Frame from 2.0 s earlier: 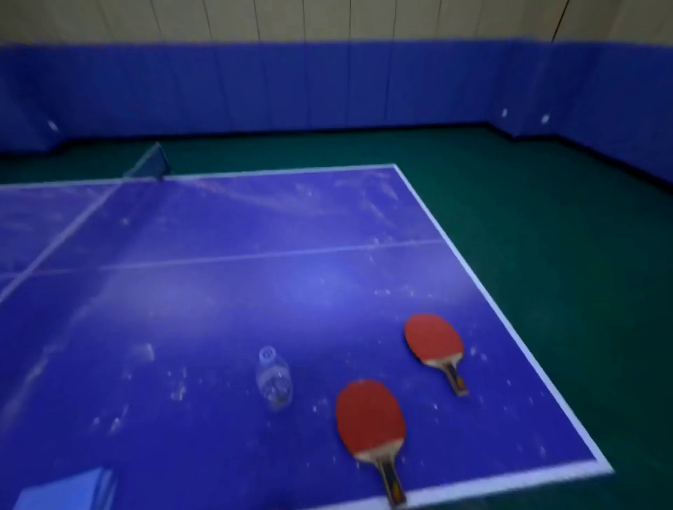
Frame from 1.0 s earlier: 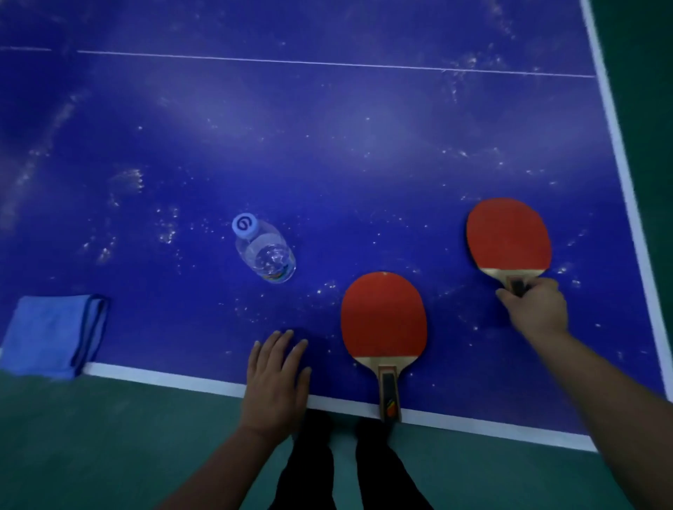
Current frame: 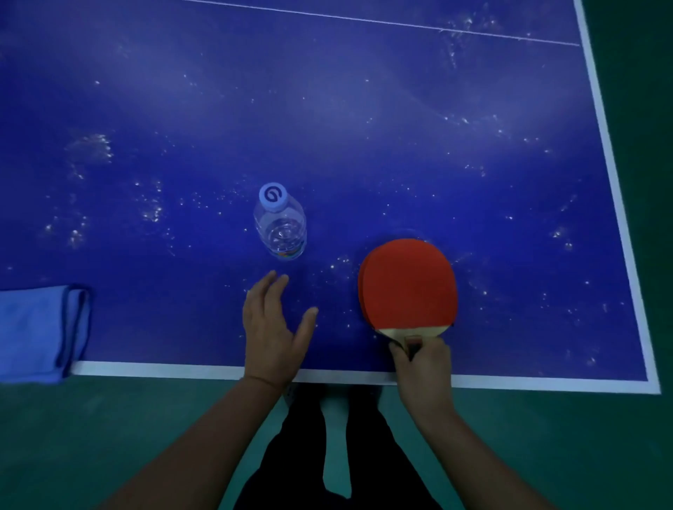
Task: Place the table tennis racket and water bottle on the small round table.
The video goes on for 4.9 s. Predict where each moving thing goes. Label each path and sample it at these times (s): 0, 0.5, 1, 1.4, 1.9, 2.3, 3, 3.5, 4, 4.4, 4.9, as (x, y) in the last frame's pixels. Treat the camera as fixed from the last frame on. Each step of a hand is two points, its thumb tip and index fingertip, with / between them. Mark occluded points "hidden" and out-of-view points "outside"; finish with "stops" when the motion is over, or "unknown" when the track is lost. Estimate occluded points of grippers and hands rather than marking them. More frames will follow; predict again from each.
red table tennis racket: (410, 292) (407, 292) (400, 294) (406, 305) (523, 380) outside outside outside outside outside outside
red table tennis racket: (363, 292) (364, 290) (363, 292) (363, 294) (437, 330) (609, 396) outside outside outside outside outside
clear plastic water bottle: (281, 223) (281, 223) (285, 220) (286, 248) (391, 305) (665, 406) outside outside outside outside outside
left hand: (313, 306)/(284, 278) (315, 241)/(249, 209) (317, 243)/(268, 207) (315, 272)/(272, 233) (416, 337)/(381, 279) outside/(656, 378) outside outside outside outside outside
right hand: (392, 345)/(405, 357) (388, 355)/(415, 348) (394, 356)/(405, 359) (398, 364)/(411, 367) (474, 429)/(486, 431) outside outside outside outside outside outside

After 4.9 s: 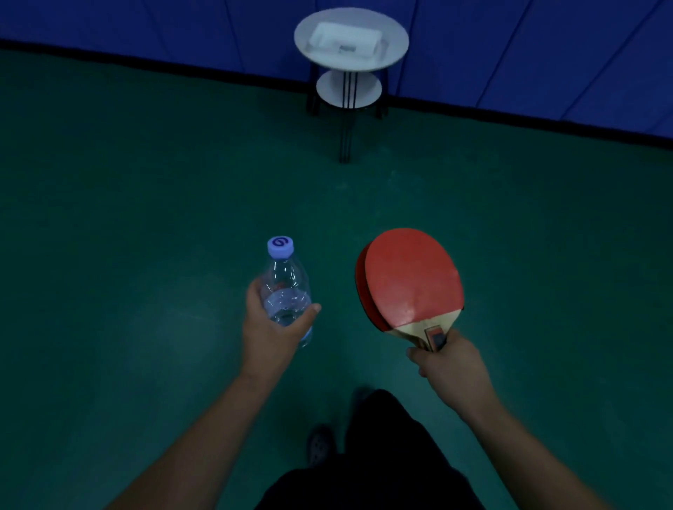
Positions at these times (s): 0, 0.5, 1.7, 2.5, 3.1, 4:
red table tennis racket: (415, 286) (387, 140) outside (369, 3) (361, 11) (360, 14)
red table tennis racket: (365, 289) (353, 145) outside (353, 8) (347, 16) (348, 20)
clear plastic water bottle: (285, 291) (289, 138) outside outside outside outside
left hand: (317, 308)/(277, 278) (313, 147)/(284, 130) outside outside (344, 2)/outside (343, 5)/outside
right hand: (413, 351)/(427, 354) (388, 178)/(397, 179) (359, 12)/(364, 14) (367, 15)/(372, 14) (365, 22)/(369, 21) (363, 26)/(372, 27)

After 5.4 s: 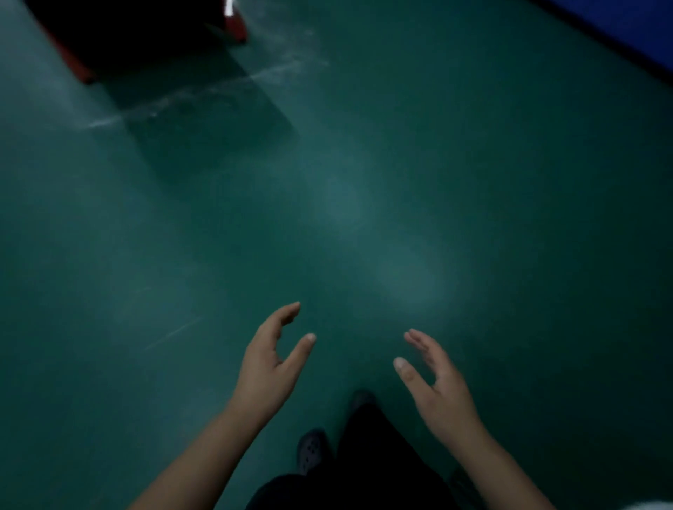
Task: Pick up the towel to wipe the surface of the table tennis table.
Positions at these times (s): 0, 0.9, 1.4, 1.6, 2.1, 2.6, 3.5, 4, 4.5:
left hand: (311, 336)/(300, 307) outside outside outside outside outside outside outside outside
right hand: (396, 362)/(403, 334) (55, 88)/(55, 72) outside outside outside outside outside outside outside

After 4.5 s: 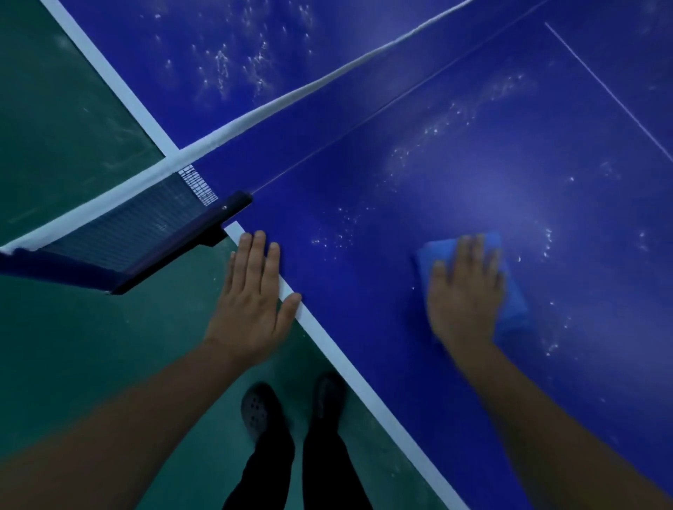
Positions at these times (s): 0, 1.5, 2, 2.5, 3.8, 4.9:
folded blue towel: (471, 286) (335, 232) (337, 231) (314, 238) (295, 265) (414, 215)
left hand: (296, 287)/(269, 243) (249, 276)/(229, 239) (237, 269)/(213, 238) (235, 272)/(214, 252) (215, 272)/(192, 240) (320, 264)/(300, 231)
right hand: (440, 262)/(466, 241) (300, 249)/(289, 214) (304, 249)/(290, 212) (275, 260)/(260, 224) (256, 296)/(239, 260) (380, 218)/(386, 186)

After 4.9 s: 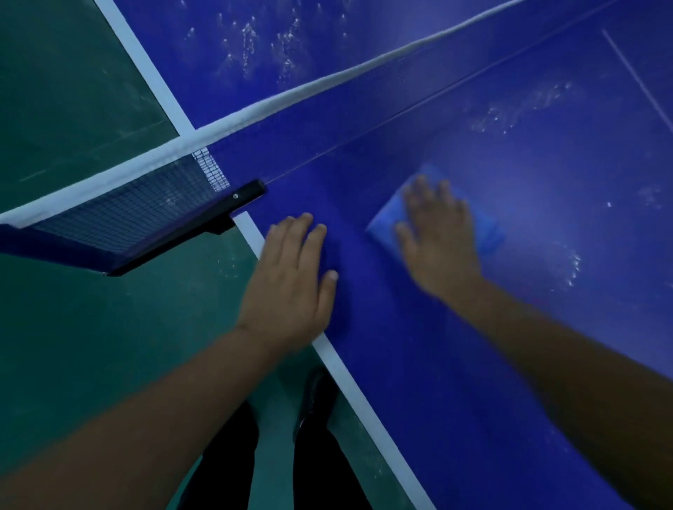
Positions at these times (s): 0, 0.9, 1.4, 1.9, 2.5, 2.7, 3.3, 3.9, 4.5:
folded blue towel: (434, 224) (371, 174) (393, 181) (443, 194) (577, 230) (565, 235) (557, 234) (620, 284) (577, 376)
left hand: (330, 268)/(313, 229) (345, 272)/(314, 221) (347, 275)/(323, 231) (376, 250)/(361, 210) (377, 251)/(383, 221) (376, 251)/(382, 220) (375, 250)/(377, 222) (376, 253)/(381, 221) (382, 256)/(393, 223)
right hand: (399, 224)/(409, 190) (334, 164)/(357, 133) (358, 180)/(373, 146) (409, 193)/(419, 162) (553, 209)/(573, 190) (542, 210)/(570, 195) (525, 224)/(535, 198) (598, 261)/(617, 247) (561, 339)/(590, 330)

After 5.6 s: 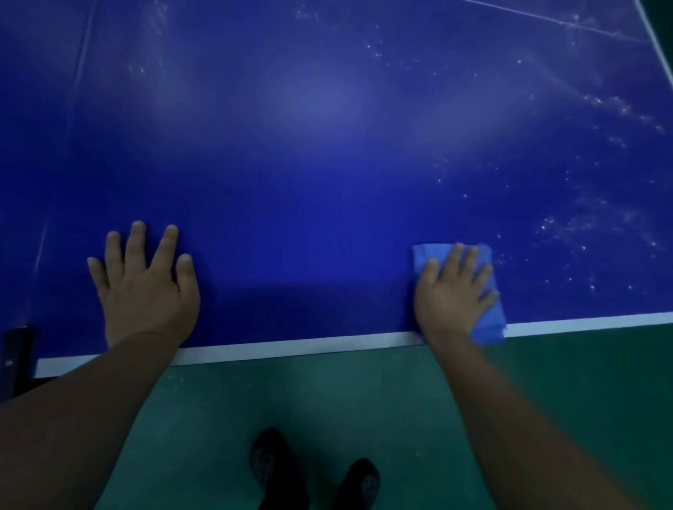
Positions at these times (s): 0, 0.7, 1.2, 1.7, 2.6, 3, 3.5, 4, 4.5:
folded blue towel: (459, 292) (380, 289) (346, 237) (351, 171) (207, 133) (187, 137) outside outside (267, 17)
left hand: (181, 255)/(164, 227) (183, 256)/(165, 227) (178, 256)/(164, 227) (178, 254)/(162, 225) (170, 245)/(162, 235) (149, 213)/(111, 202) (144, 209)/(122, 208) (155, 221)/(126, 214) (154, 220)/(122, 213)
right hand: (433, 261)/(460, 245) (343, 297)/(345, 261) (310, 250)/(308, 214) (319, 172)/(323, 140) (177, 153)/(163, 130) (164, 166)/(139, 144) outside outside (237, 16)/outside

